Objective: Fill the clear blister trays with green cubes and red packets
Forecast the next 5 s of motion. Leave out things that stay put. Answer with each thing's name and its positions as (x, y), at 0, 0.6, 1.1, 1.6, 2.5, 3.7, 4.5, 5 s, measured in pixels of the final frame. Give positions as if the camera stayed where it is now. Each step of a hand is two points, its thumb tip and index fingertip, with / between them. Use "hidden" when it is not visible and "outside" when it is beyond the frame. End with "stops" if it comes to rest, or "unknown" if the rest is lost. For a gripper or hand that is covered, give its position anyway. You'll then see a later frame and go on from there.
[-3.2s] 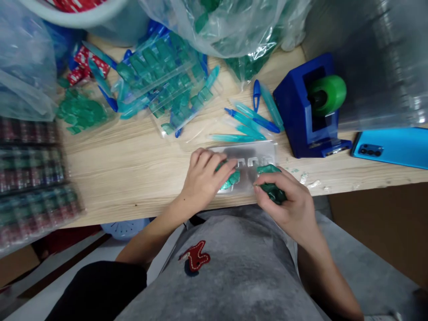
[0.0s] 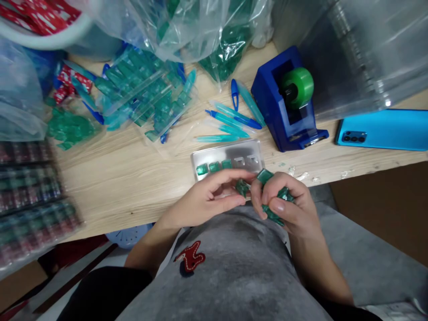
handful of green cubes: (276, 198) (279, 191) (282, 186) (255, 188) (283, 201) (309, 179) (270, 190) (271, 195)
green cube: (242, 187) (221, 194) (191, 164) hidden hidden hidden hidden hidden
green cube: hidden hidden hidden hidden (215, 182) (239, 163) (242, 163) (244, 164)
left hand: (245, 199)/(256, 177) (217, 202)/(225, 181) (180, 166)/(177, 153) (41, 116)/(42, 126) (215, 192)/(225, 177) (243, 174)/(246, 162) (257, 198)/(264, 183) (238, 190)/(243, 181)

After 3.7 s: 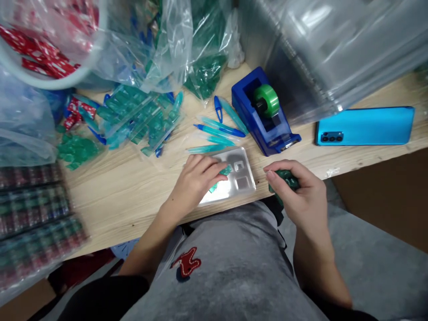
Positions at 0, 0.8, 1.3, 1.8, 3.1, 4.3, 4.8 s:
handful of green cubes: (285, 180) (246, 192) (245, 196) (252, 194) (250, 204) (264, 203) (258, 199)
green cube: hidden hidden (220, 187) (190, 168) (94, 170) stops
green cube: hidden hidden hidden hidden (220, 192) (222, 213) (214, 203)
left hand: (230, 179)/(232, 168) (237, 200)/(241, 186) (219, 194)/(220, 186) (179, 169)/(175, 164) (224, 201)/(220, 183) (218, 215)/(211, 212) (205, 196)/(209, 195)
right hand: (266, 172)/(263, 174) (254, 166)/(229, 161) (236, 187)/(227, 170) (238, 187)/(234, 171) (224, 198)/(226, 201) (231, 203)/(233, 206) (224, 197)/(235, 197)

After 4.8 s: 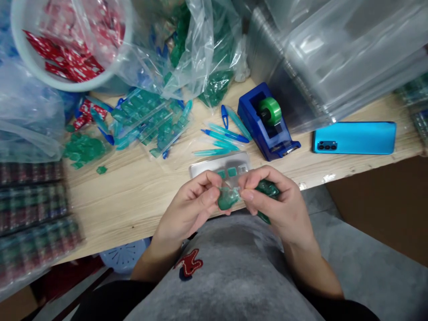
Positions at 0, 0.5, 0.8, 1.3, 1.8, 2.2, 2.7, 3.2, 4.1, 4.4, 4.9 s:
handful of green cubes: (267, 194) (260, 191) (248, 186) (226, 194) (239, 198) (243, 176) (238, 182) (247, 200) (301, 188) (292, 190) (298, 190)
green cube: (227, 198) (215, 190) hidden hidden hidden hidden hidden hidden hidden hidden hidden
green cube: hidden hidden hidden hidden hidden hidden hidden (216, 194) (238, 182) (240, 172) (247, 171)
left hand: (219, 191)/(221, 191) (213, 184)/(215, 182) (58, 146)/(68, 158) (109, 151)/(114, 151) (222, 188)/(230, 179) (244, 211)/(251, 198) (224, 194)/(230, 193) (220, 199)/(227, 185) (232, 185)/(234, 177) (237, 178)/(240, 170) (248, 175)/(252, 167)
right hand: (236, 193)/(246, 193) (243, 181)/(243, 176) (247, 173)/(239, 162) (229, 172)/(213, 170) (247, 170)/(221, 166) (252, 156)/(236, 155) (243, 169)/(237, 163) (221, 197)/(222, 197) (284, 176)/(282, 180) (274, 180)/(272, 185) (278, 179)/(276, 183)

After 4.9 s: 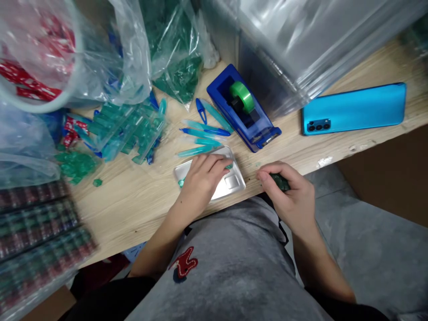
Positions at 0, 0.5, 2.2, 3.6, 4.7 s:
handful of green cubes: (280, 182) (262, 184) (267, 177) (243, 184) (284, 191)
clear blister tray: (211, 177) (209, 176) hidden (90, 122) (90, 122)
clear blister tray: hidden hidden (113, 196) (137, 197) (212, 173)
left hand: (230, 170)/(234, 161) (201, 196)/(205, 184) unknown
right hand: (258, 172)/(256, 177) (249, 172)/(243, 173) (261, 167)/(269, 166) (234, 178)/(247, 176) (281, 182)/(291, 181)

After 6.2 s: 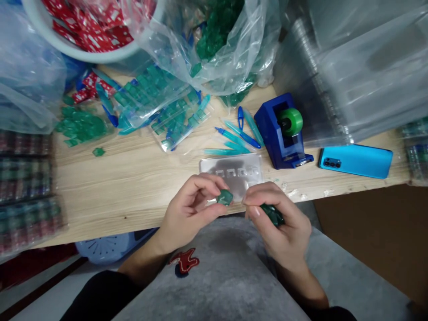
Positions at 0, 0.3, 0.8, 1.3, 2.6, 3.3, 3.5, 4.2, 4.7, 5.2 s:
handful of green cubes: (272, 214) (253, 220) (255, 221) (244, 226) (263, 191) (247, 197) (247, 196) (255, 200) (266, 205) (257, 216)
green cube: (225, 197) (224, 207) (212, 208) (219, 213) (209, 175) hidden hidden hidden hidden (214, 178)
left hand: (227, 208)/(220, 198) (234, 224)/(224, 203) (211, 227)/(207, 203) (227, 219)/(217, 215) (211, 181)/(217, 176) (228, 193)/(233, 192) (238, 202)/(246, 192) (225, 205)/(225, 187) (230, 201)/(227, 188) (237, 209)/(229, 198)
right hand: (244, 204)/(243, 206) (230, 209)/(226, 212) (236, 208)/(232, 206) (229, 210)/(222, 212) (254, 180)/(249, 182) (265, 182)/(231, 171) (268, 181)/(229, 169) (251, 190)/(244, 184) (240, 196)/(243, 198) (241, 205)/(234, 206)

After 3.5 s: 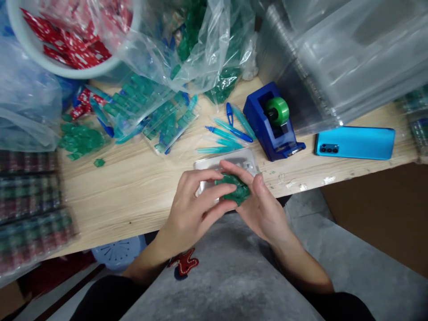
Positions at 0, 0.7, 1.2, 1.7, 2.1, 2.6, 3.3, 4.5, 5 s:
handful of green cubes: (235, 189) (241, 192) (253, 196) (245, 207) (244, 207) (251, 209) (251, 211) (280, 185) (266, 180)
green cube: hidden (213, 189) (216, 189) (218, 196) (222, 197) (223, 205) (224, 203) (212, 174) (208, 173)
left hand: (228, 196)/(234, 185) (210, 198)/(209, 181) (218, 195)/(214, 182) (224, 203)/(217, 192) (225, 203)/(221, 196) (221, 206)/(218, 203) (223, 202)/(221, 202) (212, 180)/(217, 170) (209, 180)/(216, 162)
right hand: (253, 172)/(217, 164) (235, 181)/(230, 177) (227, 190)/(229, 191) (229, 198)/(222, 200) (231, 198)/(228, 205) (230, 210)/(234, 219) (232, 210)/(235, 221) (257, 184)/(259, 181) (246, 179)/(245, 175)

